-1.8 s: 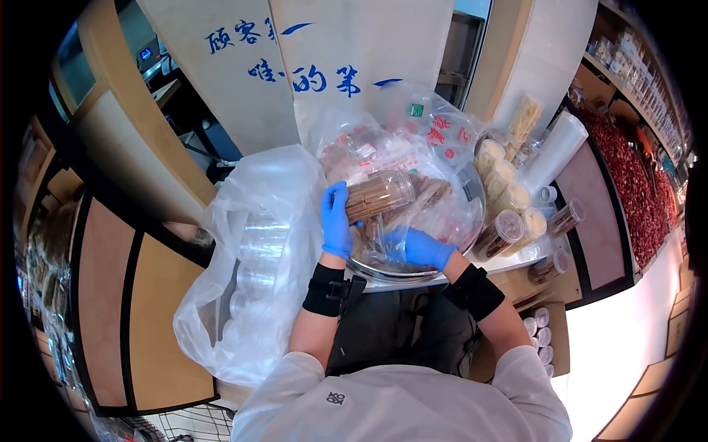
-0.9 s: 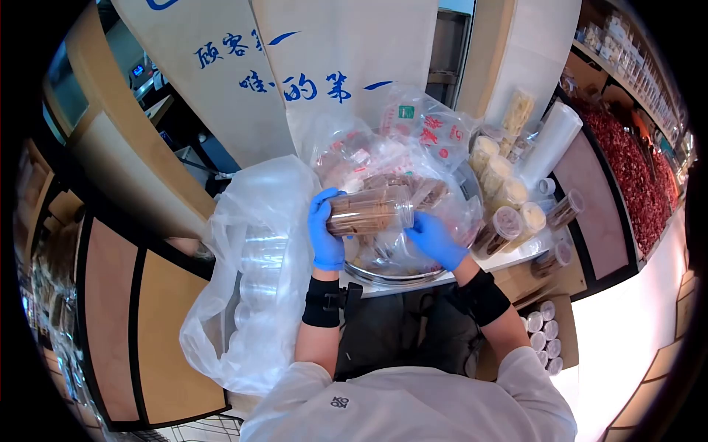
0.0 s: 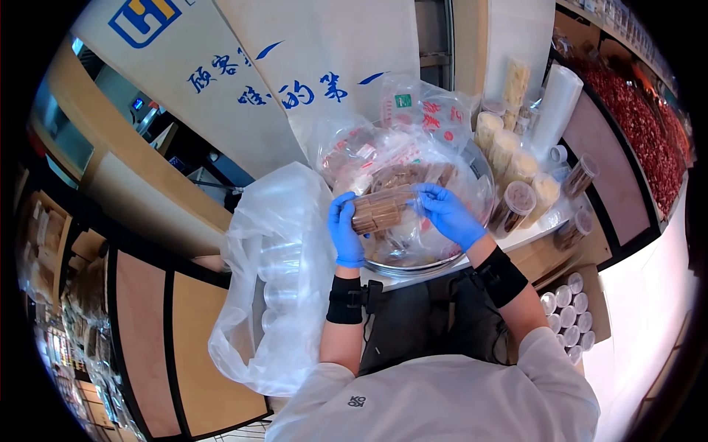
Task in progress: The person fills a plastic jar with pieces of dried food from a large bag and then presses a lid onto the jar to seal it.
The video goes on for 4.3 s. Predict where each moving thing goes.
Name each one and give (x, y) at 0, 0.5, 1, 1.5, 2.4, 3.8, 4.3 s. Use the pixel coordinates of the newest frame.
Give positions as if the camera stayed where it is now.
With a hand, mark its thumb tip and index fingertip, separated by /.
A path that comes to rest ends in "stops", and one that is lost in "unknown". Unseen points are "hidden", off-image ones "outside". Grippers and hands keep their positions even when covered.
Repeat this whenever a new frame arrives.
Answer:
clear plastic jar of brown sticks: (384, 209) (387, 208) (388, 207) (392, 207) (392, 208) (376, 215) (364, 218)
left hand: (347, 203)/(352, 193) (353, 195)/(362, 192) (353, 195)/(360, 191) (360, 192)/(366, 195) (360, 193)/(366, 193) (344, 197)/(362, 189) (330, 198)/(352, 187)
right hand: (423, 194)/(414, 185) (423, 192)/(419, 185) (425, 196)/(421, 191) (430, 196)/(426, 192) (427, 198)/(419, 193) (427, 211)/(428, 203) (414, 232)/(419, 216)

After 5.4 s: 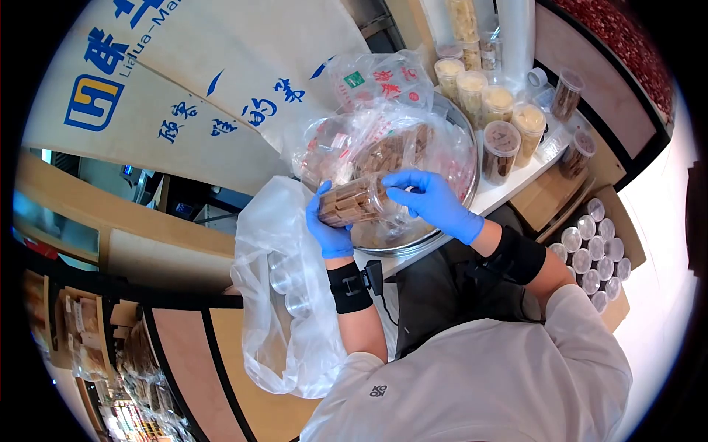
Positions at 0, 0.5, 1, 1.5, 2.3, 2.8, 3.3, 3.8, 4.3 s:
clear plastic jar of brown sticks: (354, 201) (360, 203) (361, 199) (364, 194) (371, 198) (371, 199) (380, 204) (385, 205) (363, 187)
left hand: (314, 196)/(330, 179) (322, 196)/(337, 183) (324, 194)/(336, 187) (324, 191)/(337, 186) (335, 187)/(348, 185) (335, 188)/(348, 185) (343, 186)/(357, 186) (347, 188)/(360, 189) (324, 196)/(331, 185)
right hand: (391, 190)/(385, 179) (394, 195)/(388, 184) (407, 182)/(403, 174) (407, 178)/(403, 171) (403, 184)/(400, 178) (406, 184)/(399, 180) (404, 193)/(393, 190) (391, 203)/(405, 210) (410, 171)/(413, 167)

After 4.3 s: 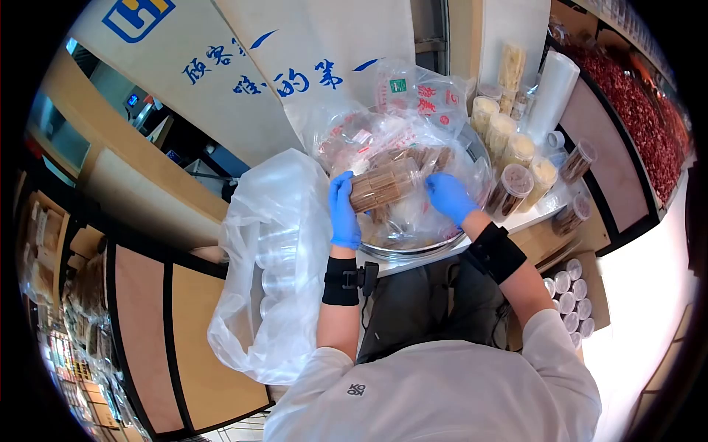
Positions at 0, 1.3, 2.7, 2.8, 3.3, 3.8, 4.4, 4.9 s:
clear plastic jar of brown sticks: (384, 185) (376, 182) (380, 190) (381, 191) (386, 193) (375, 183) stops
brown dried stick: hidden (424, 189) (424, 174) (409, 180) hidden hidden hidden hidden
brown dried stick: hidden hidden hidden hidden hidden hidden (413, 198) (411, 177)
left hand: (345, 181)/(353, 173) (339, 175)/(342, 171) (339, 186)/(345, 177) (338, 187)/(345, 178) (351, 185)/(358, 179) (334, 186)/(341, 179) (333, 188)/(338, 177) (327, 190)/(332, 179)
right hand: (425, 185)/(428, 182) (421, 193)/(420, 183) (435, 161)/(425, 161) (430, 169)/(413, 171) (418, 176)/(403, 173) (442, 152)/(428, 159) (408, 199)/(405, 196) (411, 184)/(403, 175)

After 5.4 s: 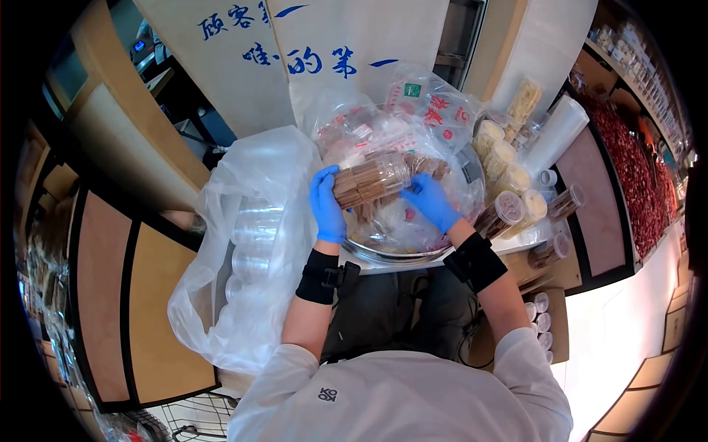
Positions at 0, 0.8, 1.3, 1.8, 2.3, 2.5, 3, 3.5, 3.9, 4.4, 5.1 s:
brown dried stick: hidden hidden hidden (409, 197) (408, 191) (407, 192) (422, 168) (406, 178) (401, 175) hidden hidden
right hand: (404, 188)/(407, 179) (428, 165)/(419, 168) (396, 219)/(391, 205) (404, 203)/(406, 186) (406, 201)/(403, 191) (405, 203)/(401, 187) (424, 172)/(422, 161) (412, 178)/(405, 172) (414, 177)/(408, 168) (420, 175)/(415, 168) (412, 185)/(406, 171)

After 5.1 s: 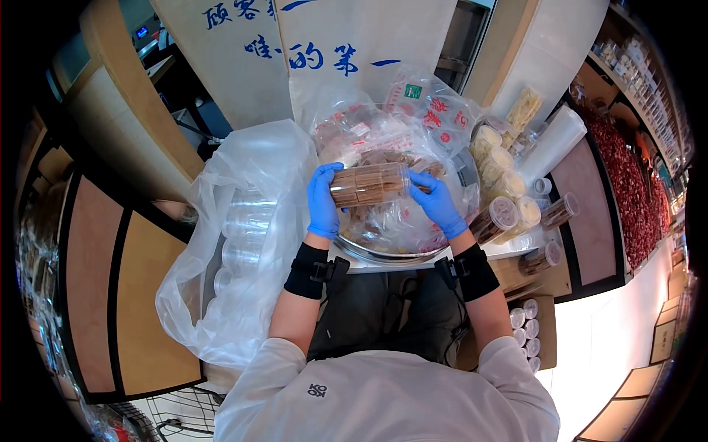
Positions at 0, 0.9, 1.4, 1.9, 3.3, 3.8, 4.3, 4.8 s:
right hand: (408, 185)/(403, 171) (412, 181)/(407, 184) (414, 179)/(411, 181) (418, 177)/(417, 179) (406, 195)/(412, 177) (410, 205)/(410, 197) (431, 183)/(429, 169) (413, 182)/(412, 166)

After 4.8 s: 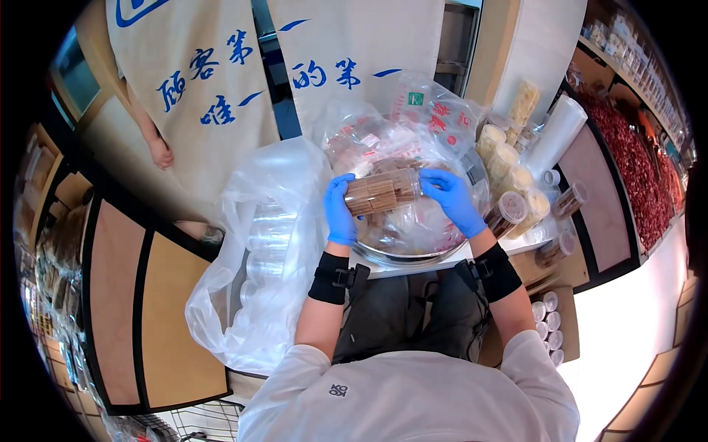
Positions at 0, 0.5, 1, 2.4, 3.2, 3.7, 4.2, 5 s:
small bunch of brown dried sticks: hidden hidden hidden (425, 187) (430, 202) (433, 190) stops
right hand: (422, 186)/(420, 171) (430, 179)/(427, 176) (430, 187)/(433, 166) (421, 199)/(426, 184) (429, 213)/(434, 194) (433, 198)/(442, 195) (440, 200)/(446, 197) (441, 196)/(443, 191)

